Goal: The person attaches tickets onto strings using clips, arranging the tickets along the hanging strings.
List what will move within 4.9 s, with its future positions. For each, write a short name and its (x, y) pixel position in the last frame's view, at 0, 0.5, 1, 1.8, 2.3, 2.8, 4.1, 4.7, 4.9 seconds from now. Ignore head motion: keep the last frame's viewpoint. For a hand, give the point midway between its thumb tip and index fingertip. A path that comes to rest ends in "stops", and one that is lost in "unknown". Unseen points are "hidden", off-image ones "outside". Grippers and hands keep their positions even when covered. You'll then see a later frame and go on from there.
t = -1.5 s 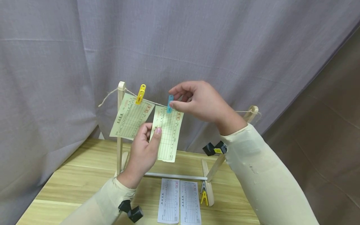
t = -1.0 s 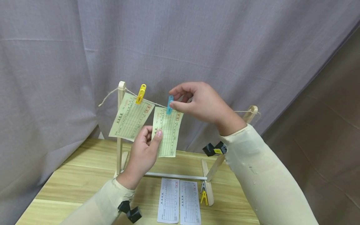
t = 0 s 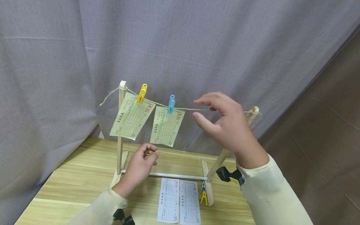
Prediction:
left hand: (165, 151) (162, 157) (168, 172) (170, 184) (169, 188) (170, 191) stops
right hand: (200, 109) (207, 137) (207, 152) (205, 174) (208, 186) (209, 199) (209, 202) stops

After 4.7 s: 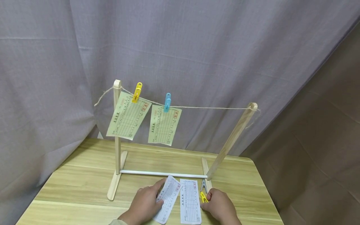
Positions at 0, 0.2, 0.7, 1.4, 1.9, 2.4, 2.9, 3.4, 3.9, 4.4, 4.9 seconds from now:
white paper ticket: (168, 199) (168, 199) (167, 202) (164, 191) (164, 180) (167, 178) (173, 177) (178, 170) (181, 163) (184, 153) (190, 147)
yellow plastic clip: (204, 198) (204, 198) (204, 199) (206, 199) (207, 186) (208, 177) (212, 166) (213, 153) (214, 141) (214, 129) (211, 115)
left hand: (170, 189) (170, 191) (170, 199) (167, 192) (169, 182) (171, 178) (178, 174) (181, 169) (184, 161) (188, 151) (193, 147)
right hand: (210, 203) (210, 203) (210, 204) (215, 203) (216, 187) (217, 176) (221, 163) (225, 153) (227, 141) (227, 128) (223, 114)

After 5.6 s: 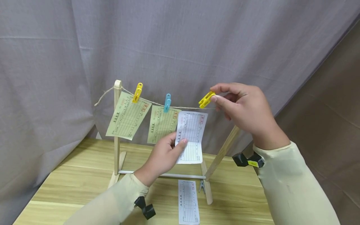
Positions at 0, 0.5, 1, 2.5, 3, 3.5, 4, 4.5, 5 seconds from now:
yellow plastic clip: (206, 100) (206, 98) (203, 100) (198, 109) stops
right hand: (216, 97) (215, 94) (211, 96) (205, 105) (204, 107) (203, 107) (202, 106) (201, 107) (205, 106)

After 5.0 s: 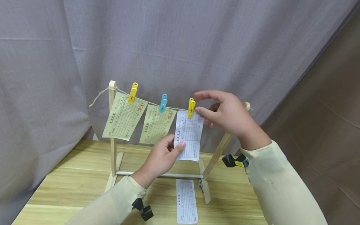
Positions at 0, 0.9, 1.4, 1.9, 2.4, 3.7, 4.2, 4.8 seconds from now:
left hand: (191, 142) (185, 153) (183, 162) (182, 170) (182, 180) (182, 186) stops
right hand: (201, 104) (211, 126) (213, 144) (212, 156) (207, 167) (205, 187) stops

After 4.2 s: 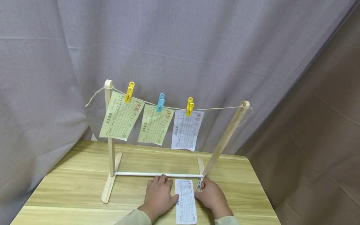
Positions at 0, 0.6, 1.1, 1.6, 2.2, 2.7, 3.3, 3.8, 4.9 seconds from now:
white paper ticket: (186, 201) (180, 201) (175, 203) (171, 203) (171, 203) (171, 203) (169, 206) (173, 199) (188, 173)
gray plastic clip: (199, 185) (199, 185) (199, 186) (199, 186) (197, 188) (198, 188) (192, 183) (199, 174) (212, 150)
left hand: (181, 187) (180, 186) (179, 189) (176, 190) (174, 192) (174, 191) (174, 193) (179, 188) (192, 163)
right hand: (204, 190) (204, 189) (205, 190) (205, 190) (207, 193) (208, 192) (201, 182) (207, 173) (223, 151)

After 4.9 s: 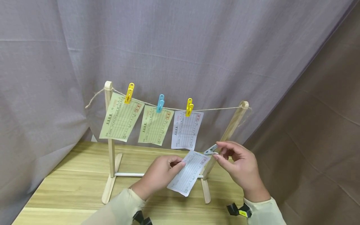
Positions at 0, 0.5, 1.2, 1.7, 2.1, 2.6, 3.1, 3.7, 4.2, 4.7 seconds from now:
white paper ticket: (188, 173) (195, 163) (203, 149) (211, 141) (214, 132) (217, 132) (217, 133) (217, 132) (216, 132) (216, 135)
gray plastic clip: (212, 150) (217, 136) (224, 118) (224, 105) (223, 101) (225, 101) (223, 104) (221, 106) stops
left hand: (191, 163) (195, 153) (202, 140) (208, 131) (213, 129) (216, 129) stops
right hand: (222, 150) (229, 136) (235, 116) (234, 101) (233, 95) (233, 95) (232, 98) (230, 102) (229, 102) (227, 104)

